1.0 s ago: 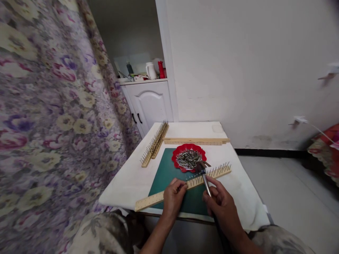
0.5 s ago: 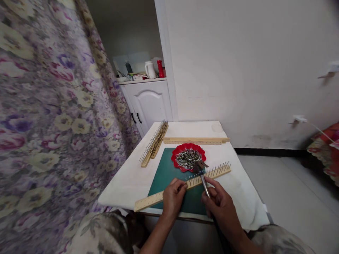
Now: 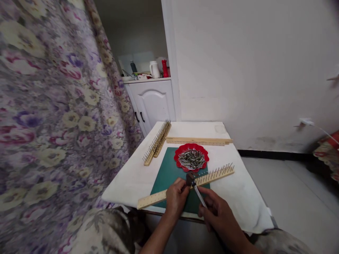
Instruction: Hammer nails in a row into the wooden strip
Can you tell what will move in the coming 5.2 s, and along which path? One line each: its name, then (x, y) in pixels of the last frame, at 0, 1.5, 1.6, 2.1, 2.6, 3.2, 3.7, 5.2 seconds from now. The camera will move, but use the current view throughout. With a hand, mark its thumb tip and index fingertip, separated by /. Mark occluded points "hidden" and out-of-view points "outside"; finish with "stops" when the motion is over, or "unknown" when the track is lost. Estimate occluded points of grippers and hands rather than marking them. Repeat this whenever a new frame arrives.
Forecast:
claw hammer: (202, 201) (209, 192) (209, 191) (210, 189) (210, 190) (210, 191) (209, 193) (198, 198)
steel nail: hidden hidden hidden hidden (184, 160) (186, 181) stops
left hand: (187, 186)/(188, 191) (181, 177)/(185, 179) (182, 170)/(185, 171) (183, 163)/(185, 164) (184, 162)/(186, 163) (185, 181)/(185, 184) (185, 181)/(187, 183) (185, 183)/(186, 188)
right hand: (199, 208)/(195, 189) (207, 195)/(205, 181) (207, 194)/(206, 180) (207, 192)/(206, 180) (207, 192)/(206, 179) (207, 194)/(206, 181) (205, 195)/(205, 182) (195, 202)/(192, 187)

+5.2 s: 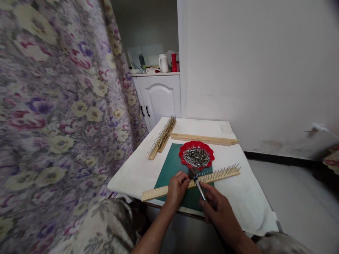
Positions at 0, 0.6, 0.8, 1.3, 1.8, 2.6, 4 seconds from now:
claw hammer: (203, 195) (202, 196) (208, 193) (216, 188) (217, 187) (216, 188) (206, 197)
steel nail: hidden hidden hidden hidden hidden (179, 170) (191, 182)
left hand: (190, 179)/(190, 184) (189, 180)/(190, 184) (189, 180)/(191, 182) (185, 166)/(188, 167) (189, 161)/(190, 163) (179, 167)/(179, 169) (190, 182)/(191, 186)
right hand: (200, 198)/(198, 184) (200, 201)/(197, 184) (205, 196)/(203, 182) (214, 189)/(212, 177) (214, 189)/(212, 176) (214, 190)/(212, 177) (203, 204)/(200, 187)

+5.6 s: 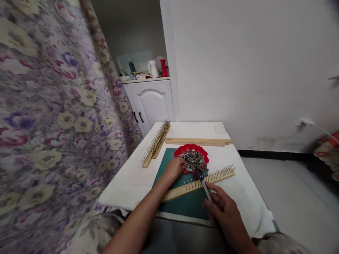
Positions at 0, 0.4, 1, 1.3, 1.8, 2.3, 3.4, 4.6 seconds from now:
claw hammer: (208, 195) (208, 194) (210, 193) (216, 192) (215, 193) (212, 195) (206, 198) (194, 203)
steel nail: hidden hidden hidden (200, 186) (205, 198) (200, 197) (183, 186) (182, 187)
right hand: (205, 197)/(204, 185) (205, 198)/(204, 185) (206, 197)/(206, 182) (208, 194)/(212, 177) (209, 194)/(212, 178) (207, 196)/(209, 180) (202, 202)/(202, 186) (192, 212)/(188, 193)

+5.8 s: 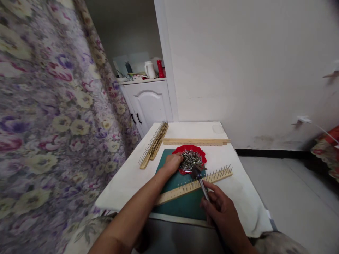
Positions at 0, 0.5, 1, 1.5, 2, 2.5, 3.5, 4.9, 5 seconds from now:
claw hammer: (206, 194) (206, 195) (205, 198) (204, 197) (207, 198) (205, 198) (201, 201) (204, 199) (213, 195)
steel nail: hidden hidden (162, 186) (192, 205) (196, 204) (179, 195) (181, 190) hidden hidden
left hand: (181, 158)/(182, 162) (176, 163)/(178, 165) (160, 188)/(163, 190) (183, 207)/(188, 209) (191, 204)/(189, 198) (178, 195)/(178, 196) (179, 191)/(182, 194) (175, 197)/(176, 191) (172, 201)/(173, 191)
right hand: (202, 198)/(201, 183) (203, 199)/(201, 184) (201, 201)/(200, 186) (198, 207)/(200, 185) (200, 202)/(204, 183) (200, 204)/(202, 185) (196, 208)/(198, 189) (201, 204)/(201, 186) (209, 198)/(210, 179)

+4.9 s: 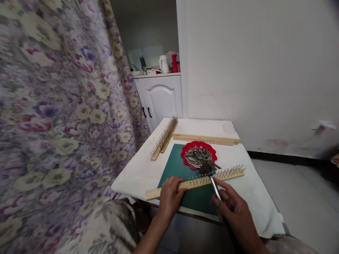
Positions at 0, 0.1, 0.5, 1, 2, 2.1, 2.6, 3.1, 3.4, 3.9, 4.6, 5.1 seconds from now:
claw hammer: (217, 192) (226, 189) (230, 186) (228, 186) (224, 184) (224, 184) (223, 183) (220, 186) (222, 187) (219, 187) (216, 188) (212, 189)
steel nail: hidden hidden hidden hidden hidden hidden (192, 151) (212, 191) (208, 194) (209, 194) (191, 176) (191, 176)
right hand: (214, 196)/(213, 179) (222, 191)/(222, 174) (227, 186)/(227, 171) (224, 187)/(225, 170) (221, 187)/(220, 173) (221, 187)/(220, 173) (220, 188)/(218, 174) (215, 190)/(218, 173) (217, 190)/(220, 173) (214, 192)/(215, 175) (212, 193)/(213, 178) (209, 196)/(208, 180)

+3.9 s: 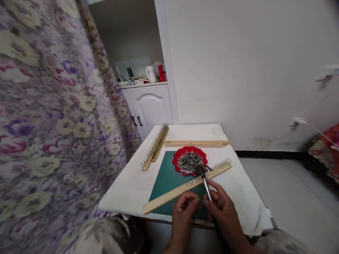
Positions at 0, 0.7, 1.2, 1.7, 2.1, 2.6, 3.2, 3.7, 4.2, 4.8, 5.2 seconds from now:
claw hammer: (208, 193) (206, 194) (202, 195) (193, 200) (194, 198) (192, 200) (202, 194) (206, 191) (207, 189) (212, 192) (212, 194)
steel nail: (200, 200) (183, 184) (183, 185) (183, 185) (183, 185) (183, 186) (183, 186) hidden hidden hidden hidden
steel nail: hidden hidden hidden hidden hidden hidden hidden hidden hidden (194, 189) (201, 199)
left hand: (197, 200)/(196, 200) (182, 184)/(184, 187) (182, 185)/(184, 188) (182, 185)/(182, 191) (182, 186)/(182, 191) (181, 187)/(181, 193) (182, 187)/(184, 188) (178, 169)/(180, 170) (180, 162)/(179, 166) (191, 192)/(193, 197) (197, 201)/(196, 205)
right hand: (204, 198)/(205, 181) (202, 199)/(203, 183) (199, 203)/(198, 186) (190, 205)/(188, 187) (191, 204)/(189, 187) (190, 205)/(187, 189) (199, 199)/(199, 184) (203, 195)/(203, 181) (205, 194)/(203, 180) (205, 193)/(209, 175) (205, 195)/(208, 177)

